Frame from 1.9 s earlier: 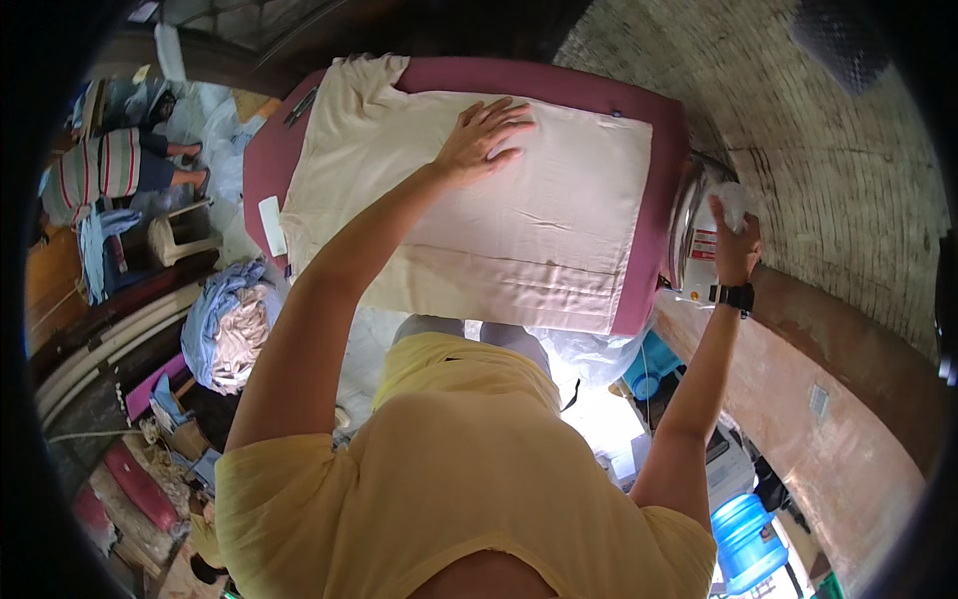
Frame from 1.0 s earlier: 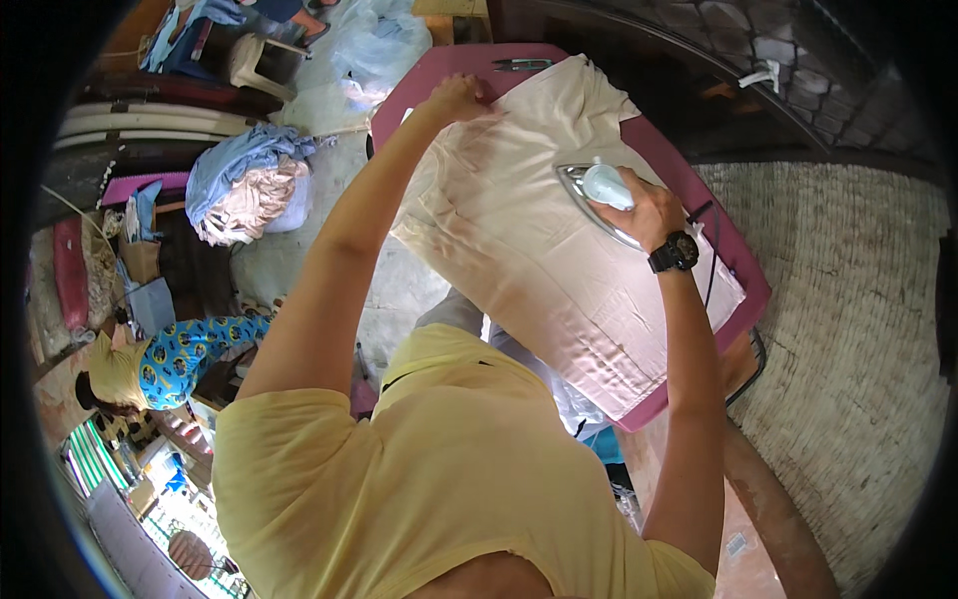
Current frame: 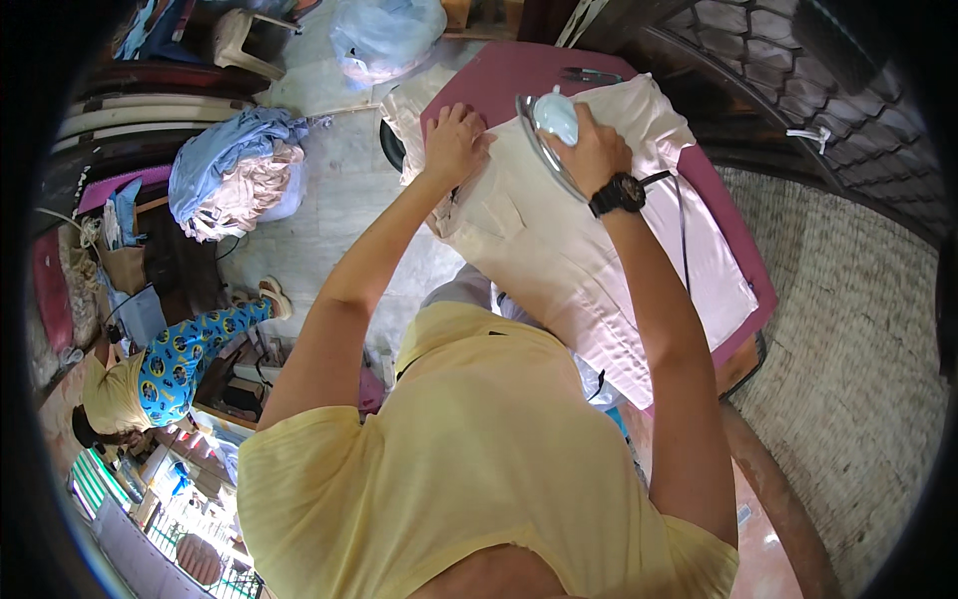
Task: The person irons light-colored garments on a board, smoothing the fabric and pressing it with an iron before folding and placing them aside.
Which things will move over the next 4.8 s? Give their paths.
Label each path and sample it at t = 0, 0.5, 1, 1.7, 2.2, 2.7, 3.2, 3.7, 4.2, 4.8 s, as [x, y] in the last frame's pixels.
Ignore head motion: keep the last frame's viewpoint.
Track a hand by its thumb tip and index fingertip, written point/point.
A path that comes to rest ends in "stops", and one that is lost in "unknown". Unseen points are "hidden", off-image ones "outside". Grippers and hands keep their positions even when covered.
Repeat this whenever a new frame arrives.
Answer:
white steam iron: [557, 141] [518, 132] [533, 182] [715, 377] [656, 297] [575, 231] [652, 318] [631, 301] [667, 338] [686, 356]
left hand: [490, 135]/[479, 124] [478, 143]/[472, 133] [466, 131]/[468, 130] [497, 125]/[482, 106] [491, 125]/[480, 120] [487, 124]/[476, 114] [490, 119]/[481, 106] [570, 195]/[587, 177] [615, 266]/[636, 244] [619, 263]/[634, 242]
right hand: [540, 139]/[567, 113] [507, 129]/[536, 106] [522, 180]/[551, 157] [712, 364]/[728, 357] [649, 304]/[672, 290] [557, 219]/[576, 213] [654, 315]/[655, 312] [621, 296]/[621, 296] [671, 336]/[666, 337] [669, 362]/[683, 350]

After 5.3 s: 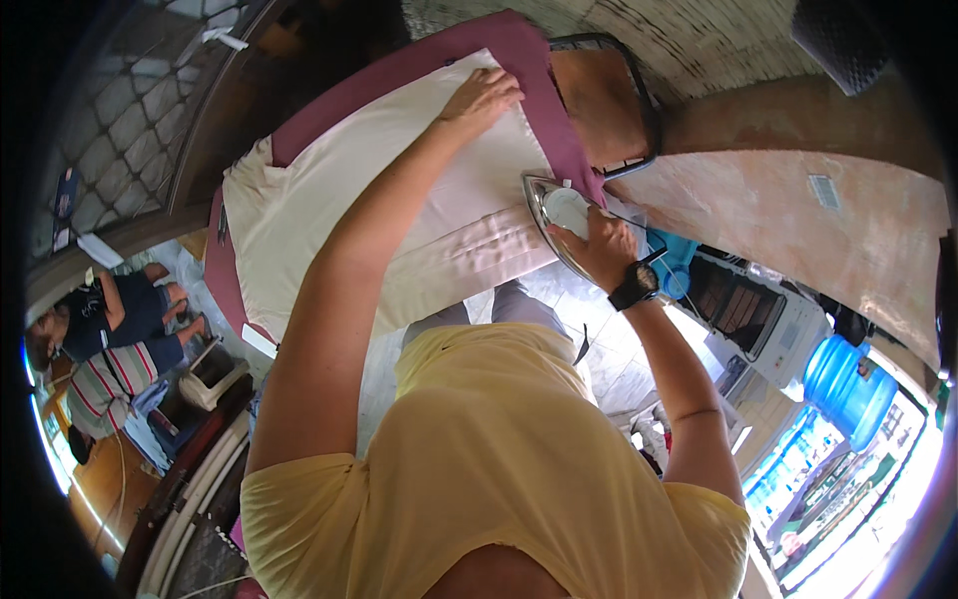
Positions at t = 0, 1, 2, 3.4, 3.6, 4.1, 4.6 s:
white steam iron: [572, 225] [555, 194] [553, 186] [520, 118] [524, 122] [497, 91] [469, 117]
left hand: [505, 103]/[517, 97] [502, 121]/[518, 113] [511, 98]/[506, 90] [497, 47]/[493, 36] [470, 39]/[466, 30] [447, 46]/[443, 39] [407, 136]/[394, 104]
right hand: [553, 231]/[589, 219] [533, 198]/[570, 199] [533, 190]/[567, 193] [499, 107]/[534, 117] [501, 107]/[535, 116] [473, 78]/[510, 85] [442, 108]/[485, 99]

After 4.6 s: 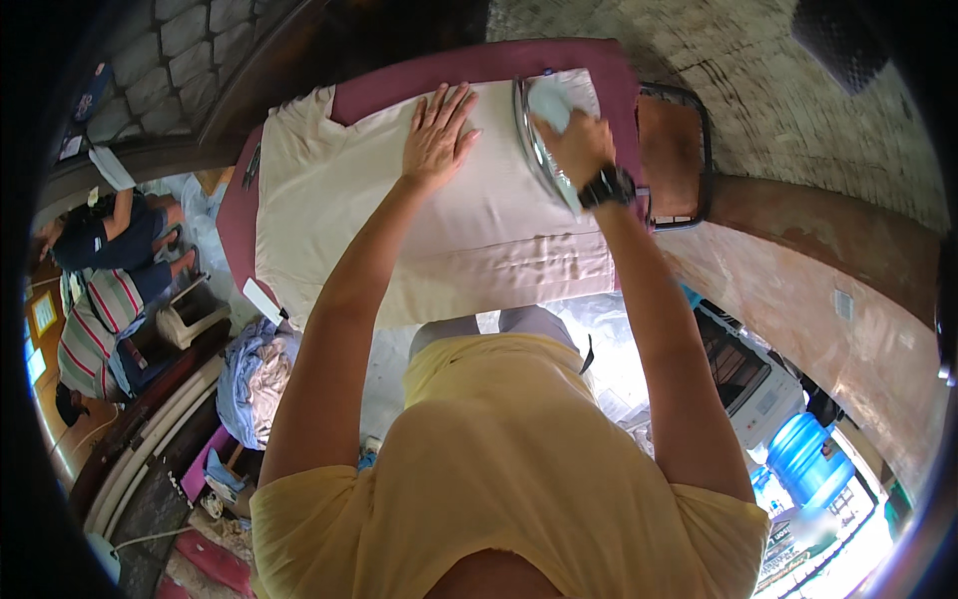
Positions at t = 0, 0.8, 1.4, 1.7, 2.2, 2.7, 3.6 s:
white steam iron: [552, 135] [503, 142] [305, 210] [315, 230] [428, 222] [552, 214] [677, 179]
pale pink satin blouse: [442, 210] [442, 210] [442, 210] [442, 210] [442, 210] [442, 210] [428, 192]
left hand: [478, 131]/[475, 95] [287, 202]/[266, 202] [258, 220]/[245, 215] [302, 269]/[286, 268] [301, 280]/[282, 278] [326, 243]/[317, 236] [598, 273]/[608, 259]
right hand: [530, 118]/[570, 121] [485, 141]/[510, 122] [298, 228]/[303, 195] [311, 257]/[318, 218] [422, 256]/[435, 217] [523, 224]/[550, 202] [661, 120]/[708, 108]

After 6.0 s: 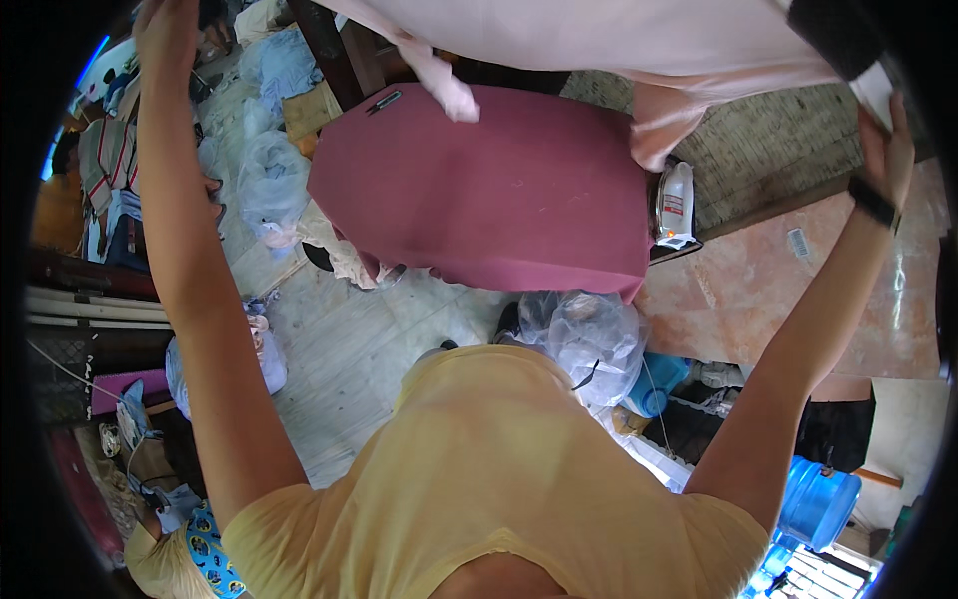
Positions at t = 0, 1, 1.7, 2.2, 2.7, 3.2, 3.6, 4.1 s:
pale pink satin blouse: [614, 37] [508, 214] [489, 214] [492, 208] [495, 207] [495, 207] [515, 222] [514, 207]
right hand: [893, 97]/[877, 84] [624, 303]/[630, 303] [456, 133]/[463, 120] [477, 129]/[486, 107] [536, 145]/[542, 130] [540, 89]/[541, 103] [629, 159]/[649, 152] [602, 160]/[601, 150]

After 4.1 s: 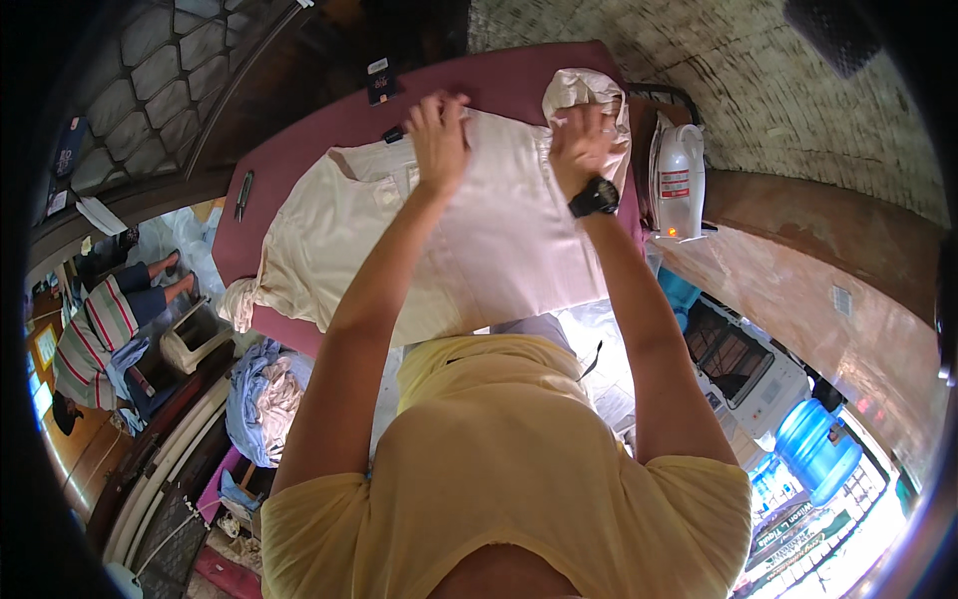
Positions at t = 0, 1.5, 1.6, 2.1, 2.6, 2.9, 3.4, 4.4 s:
white steam iron: [677, 180] [517, 144] [515, 147] [466, 124] [459, 124] [453, 132] [461, 168] [406, 208]
pale pink satin blouse: [457, 228] [432, 238] stops
left hand: [475, 125]/[472, 108] [451, 111]/[444, 97] [440, 105]/[439, 93] [430, 164]/[417, 160] [430, 168]/[408, 168] [422, 169]/[411, 168] [387, 170]/[388, 160] [347, 159]/[332, 147]
right hand: [552, 133]/[548, 120] [494, 119]/[539, 97] [485, 111]/[522, 83] [441, 117]/[472, 77] [432, 108]/[467, 75] [422, 115]/[458, 79] [442, 173]/[446, 121] [392, 219]/[390, 172]

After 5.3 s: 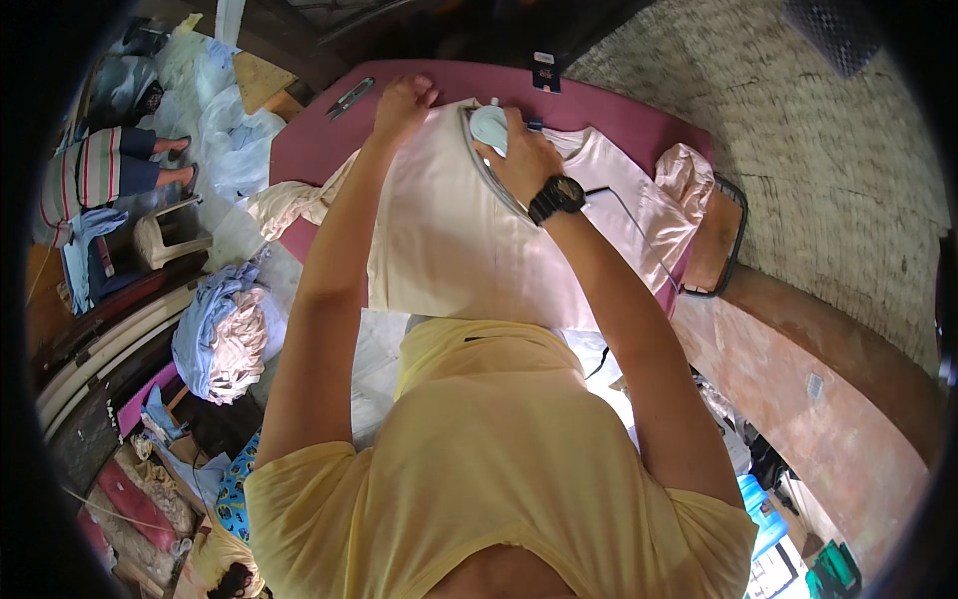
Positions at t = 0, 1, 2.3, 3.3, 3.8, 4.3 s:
white steam iron: [497, 153] [606, 156] [538, 117] [597, 99] [605, 151] [595, 144]
pale pink satin blouse: [486, 225] [486, 225] [486, 225] [514, 222] stops
left hand: [437, 92]/[427, 86] [535, 176]/[542, 144] [463, 101]/[455, 93] [436, 108]/[429, 101] [456, 117]/[442, 102] [481, 109]/[463, 91]
right hand: [478, 144]/[504, 115] [593, 139]/[621, 114] [527, 120]/[519, 78] [577, 80]/[589, 46] [588, 136]/[616, 110] [582, 120]/[614, 97]

